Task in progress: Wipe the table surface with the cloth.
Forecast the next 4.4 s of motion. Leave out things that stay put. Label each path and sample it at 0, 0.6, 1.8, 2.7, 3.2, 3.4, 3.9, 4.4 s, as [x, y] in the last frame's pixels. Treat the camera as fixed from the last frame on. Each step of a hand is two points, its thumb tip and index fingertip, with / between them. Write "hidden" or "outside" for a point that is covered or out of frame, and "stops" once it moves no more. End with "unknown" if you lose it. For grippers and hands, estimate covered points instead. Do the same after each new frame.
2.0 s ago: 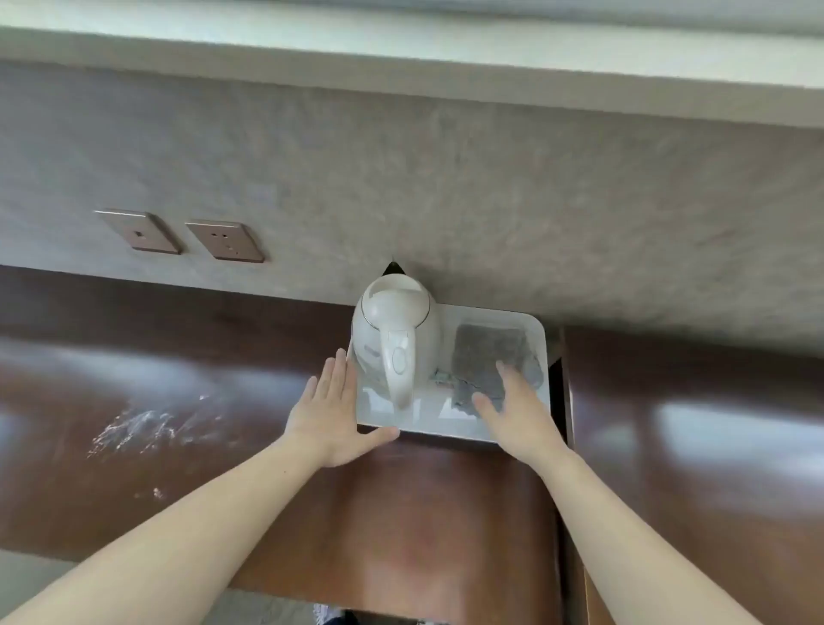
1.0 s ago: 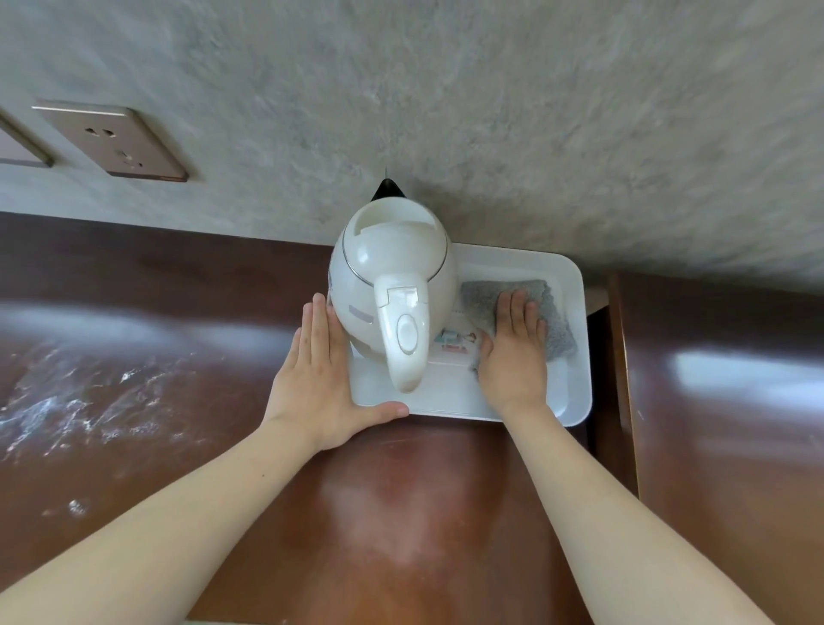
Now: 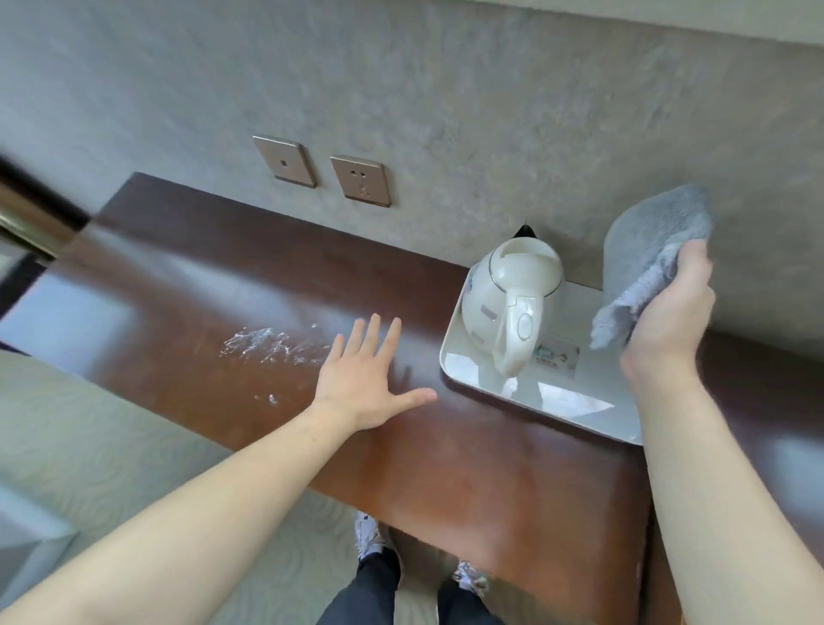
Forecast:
gray cloth: [649, 254] [345, 341] [362, 331] [294, 337] [328, 274] [285, 328] [307, 283] [309, 271]
left hand: [435, 391]/[395, 315] [224, 397]/[214, 337] [240, 295]/[243, 263] [245, 301]/[243, 264] [246, 299]/[243, 263] [244, 299]/[241, 261] [245, 297]/[244, 264] [240, 293]/[243, 263]
right hand: [688, 244]/[670, 270] [394, 323]/[352, 304] [348, 313]/[372, 303] [268, 340]/[294, 317] [298, 278]/[322, 259] [258, 334]/[286, 313] [280, 286]/[302, 264] [280, 272]/[301, 252]

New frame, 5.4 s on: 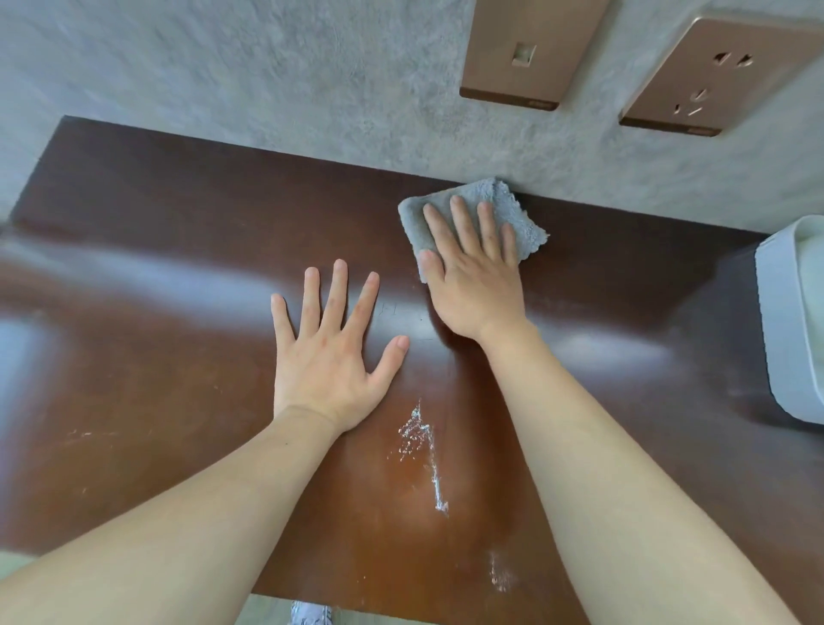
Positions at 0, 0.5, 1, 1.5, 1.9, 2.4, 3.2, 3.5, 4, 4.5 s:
gray cloth: [471, 229] [517, 236] [495, 301] [396, 210] [450, 284] [368, 201] [548, 558] [530, 455] [526, 366] [581, 339]
left hand: [399, 331]/[370, 273] [398, 331]/[368, 273] [399, 329]/[365, 273] [397, 329]/[341, 273] [398, 334]/[332, 275] [399, 335]/[331, 273] [384, 350]/[361, 293] [374, 440]/[344, 371] [370, 434]/[347, 367] [366, 437]/[342, 371]
right hand: [429, 247]/[435, 203] [463, 231]/[491, 195] [454, 329]/[461, 280] [364, 226]/[354, 187] [426, 316]/[408, 274] [341, 222]/[331, 185] [491, 568]/[524, 504] [478, 464]/[506, 406] [481, 381]/[502, 332] [540, 349]/[558, 308]

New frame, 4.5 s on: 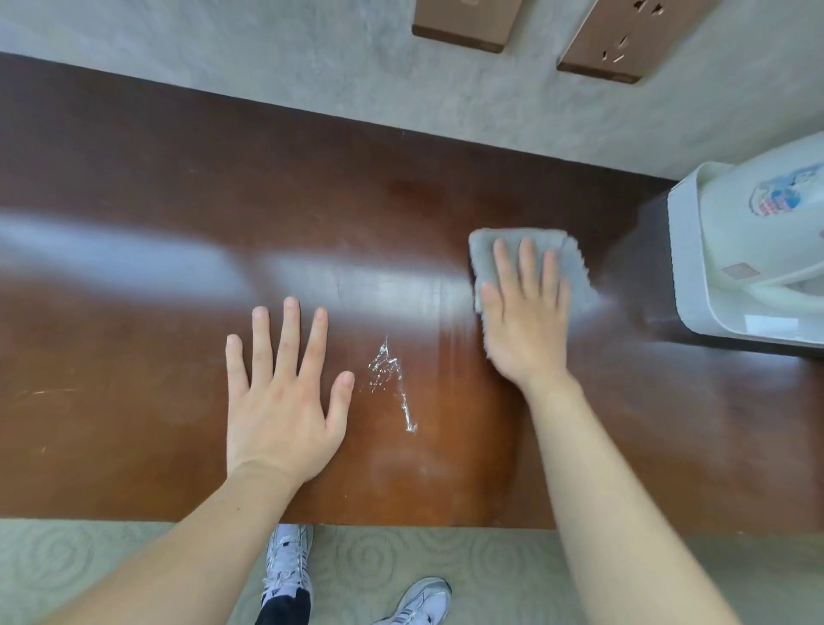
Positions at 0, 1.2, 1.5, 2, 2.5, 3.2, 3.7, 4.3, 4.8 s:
gray cloth: [528, 274] [570, 307] [485, 462] [436, 266] [440, 284] [465, 197] [399, 216] [395, 172] [401, 241]
right hand: [494, 286]/[508, 249] [525, 320]/[545, 281] [435, 492]/[458, 436] [388, 281]/[420, 236] [398, 310]/[413, 261] [423, 201]/[451, 167] [372, 252]/[366, 203] [356, 189]/[378, 143] [368, 269]/[377, 219]

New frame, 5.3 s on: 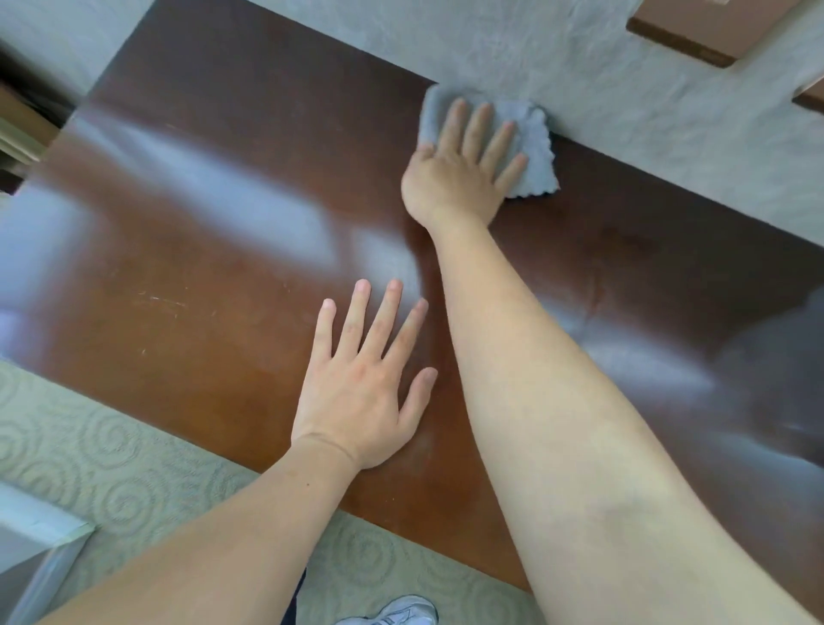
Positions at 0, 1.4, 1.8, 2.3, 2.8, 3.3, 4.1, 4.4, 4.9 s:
gray cloth: [488, 140] [561, 332] [513, 418] [513, 426] [540, 247] [539, 465] [681, 502] [802, 335] [775, 557]
left hand: [426, 363]/[414, 303] [441, 369]/[418, 285] [428, 371]/[391, 292] [412, 360]/[391, 292] [410, 357]/[389, 294] [407, 360]/[387, 298] [580, 418]/[570, 342] [587, 415]/[581, 336] [589, 417]/[580, 338]
right hand: [437, 144]/[470, 106] [495, 344]/[540, 295] [450, 430]/[485, 378] [448, 425]/[499, 387] [493, 254]/[524, 216] [476, 475]/[518, 429] [615, 497]/[654, 456] [761, 335]/[792, 304] [709, 550]/[748, 511]

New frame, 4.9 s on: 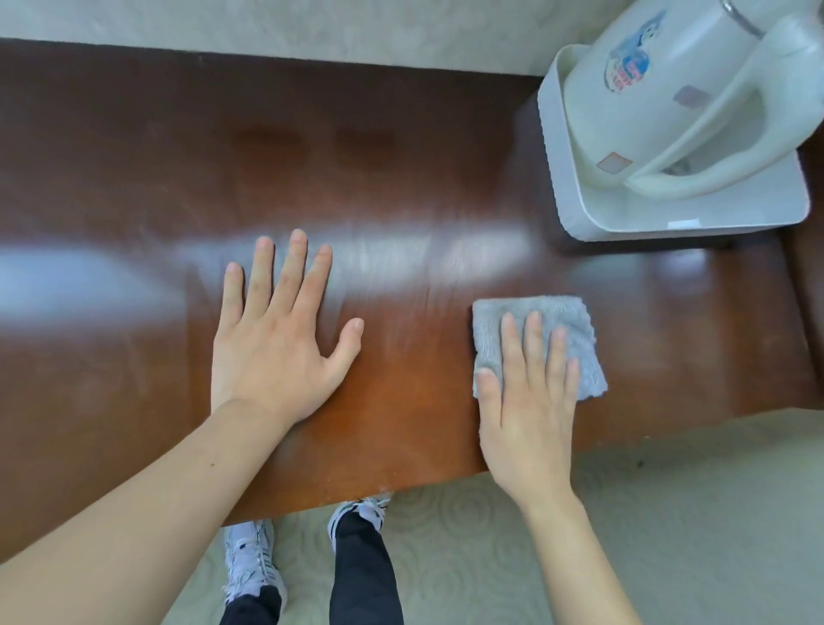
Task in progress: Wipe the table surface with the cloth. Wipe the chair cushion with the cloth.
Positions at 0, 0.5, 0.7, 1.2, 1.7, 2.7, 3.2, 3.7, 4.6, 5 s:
gray cloth: [536, 347] [479, 168] [466, 115] [448, 352] [406, 135] hidden hidden hidden outside outside
right hand: [491, 370]/[512, 322] [443, 188]/[457, 146] [424, 134]/[438, 94] [414, 407]/[411, 349] [375, 162]/[373, 120] unknown

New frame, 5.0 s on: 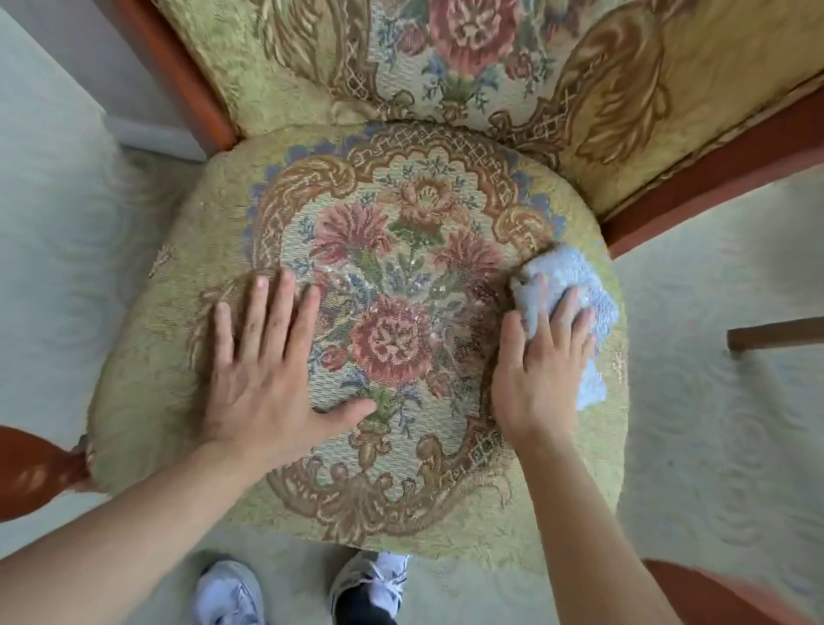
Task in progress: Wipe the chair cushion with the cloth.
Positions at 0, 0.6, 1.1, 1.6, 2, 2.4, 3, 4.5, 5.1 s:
gray cloth: [566, 316] [489, 283] [359, 231] [425, 255] [432, 278] [447, 294] [406, 324] [175, 228] [141, 265]
left hand: [374, 396]/[308, 288] [372, 393]/[308, 289] [353, 409]/[272, 303] [350, 409]/[267, 305] [350, 410]/[270, 306] [348, 407]/[269, 306] [347, 408]/[270, 306] [277, 428]/[187, 339] [269, 423]/[184, 337]
right hand: [524, 313]/[547, 277] [432, 293]/[459, 244] [320, 273]/[317, 222] [399, 286]/[415, 232] [415, 326]/[418, 268] [429, 327]/[438, 271] [369, 370]/[378, 313] [132, 255]/[137, 221] [146, 252]/[155, 219]

